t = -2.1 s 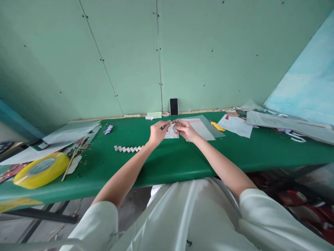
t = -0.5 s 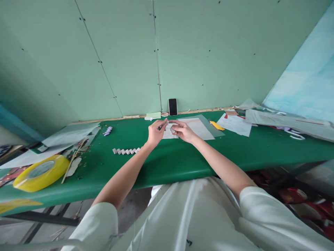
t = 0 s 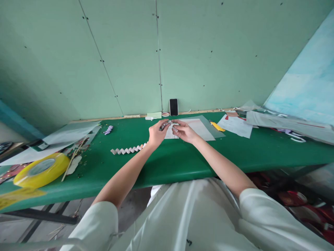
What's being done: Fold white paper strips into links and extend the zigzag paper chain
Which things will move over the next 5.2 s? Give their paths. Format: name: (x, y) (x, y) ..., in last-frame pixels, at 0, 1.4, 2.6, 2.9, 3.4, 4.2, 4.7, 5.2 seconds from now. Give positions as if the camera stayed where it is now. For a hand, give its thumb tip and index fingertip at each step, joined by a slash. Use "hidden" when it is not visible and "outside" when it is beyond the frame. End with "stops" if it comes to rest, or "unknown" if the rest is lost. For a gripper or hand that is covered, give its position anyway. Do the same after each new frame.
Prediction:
small folded white paper strip: (173, 124) (175, 125) (172, 134) stops
left hand: (169, 124)/(169, 120) (169, 126)/(173, 126) (171, 140)/(171, 134) (170, 140)/(171, 135) (170, 140)/(172, 135) (168, 142)/(171, 138) stops
right hand: (175, 127)/(171, 123) (174, 130)/(174, 124) (173, 134)/(171, 134) (174, 136)/(172, 136) (174, 136)/(172, 136) (175, 137)/(173, 138) (175, 136)/(173, 137) (173, 136)/(172, 135)

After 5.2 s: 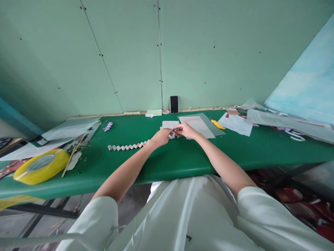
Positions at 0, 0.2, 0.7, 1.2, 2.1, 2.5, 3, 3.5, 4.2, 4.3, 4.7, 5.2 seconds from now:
white zigzag paper chain: (137, 146) (137, 146) (137, 145) (137, 144) (139, 142) (142, 140) (143, 139) stops
small folded white paper strip: (172, 133) (172, 133) (172, 133) (171, 130) (174, 126) (174, 123) (175, 122) (173, 124) (172, 127) stops
left hand: (168, 137)/(172, 136) (169, 138)/(172, 134) (169, 137)/(171, 134) (170, 134)/(171, 130) (176, 131)/(171, 127) (175, 126)/(171, 122) (174, 125)/(173, 123) (171, 125)/(172, 124) (170, 130)/(170, 128) stops
right hand: (173, 133)/(172, 132) (174, 133)/(172, 133) (174, 134)/(172, 134) (172, 129)/(171, 131) (174, 124)/(176, 129) (176, 122)/(176, 126) (176, 122)/(175, 125) (175, 124)/(174, 126) (173, 126)/(172, 128) (173, 126)/(172, 129) (173, 126)/(172, 127) (173, 126)/(171, 125)

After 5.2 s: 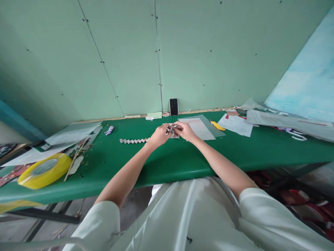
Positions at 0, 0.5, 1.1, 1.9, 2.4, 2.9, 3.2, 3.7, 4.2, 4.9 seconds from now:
left hand: (170, 132)/(171, 130) (169, 131)/(171, 131) (168, 130)/(170, 131) (169, 130)/(171, 132) (169, 129)/(172, 131) (169, 130)/(172, 131) (167, 127)/(170, 126) stops
right hand: (172, 128)/(171, 128) (171, 130)/(173, 130) (171, 132)/(174, 131) (172, 131)/(171, 133) (172, 131)/(171, 132) (171, 130)/(171, 132) (172, 130)/(171, 128) (173, 127)/(174, 125) (173, 126)/(174, 125) (173, 128)/(177, 124)

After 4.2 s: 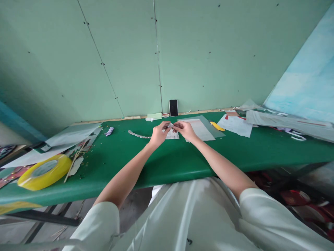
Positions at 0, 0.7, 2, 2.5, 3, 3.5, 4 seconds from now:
small folded white paper strip: (172, 126) (172, 126) (173, 130) (172, 133) stops
left hand: (171, 128)/(171, 123) (171, 128)/(169, 125) (173, 133)/(173, 132) (174, 136)/(172, 136) (171, 133)/(172, 137) stops
right hand: (173, 127)/(174, 126) (173, 129)/(177, 125) (173, 129)/(174, 131) (173, 133)/(175, 134) (172, 134)/(173, 134) (172, 134)/(175, 137) (169, 132)/(174, 136)

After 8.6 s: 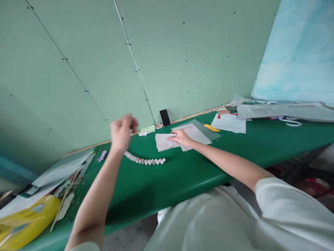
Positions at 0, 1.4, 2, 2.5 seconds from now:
left hand: (138, 121)/(143, 125) (160, 144)/(157, 138) (157, 142)/(150, 135) (156, 141)/(156, 136)
right hand: (167, 139)/(171, 138) (171, 134)/(172, 135) (168, 139)/(168, 131) (169, 141)/(167, 133)

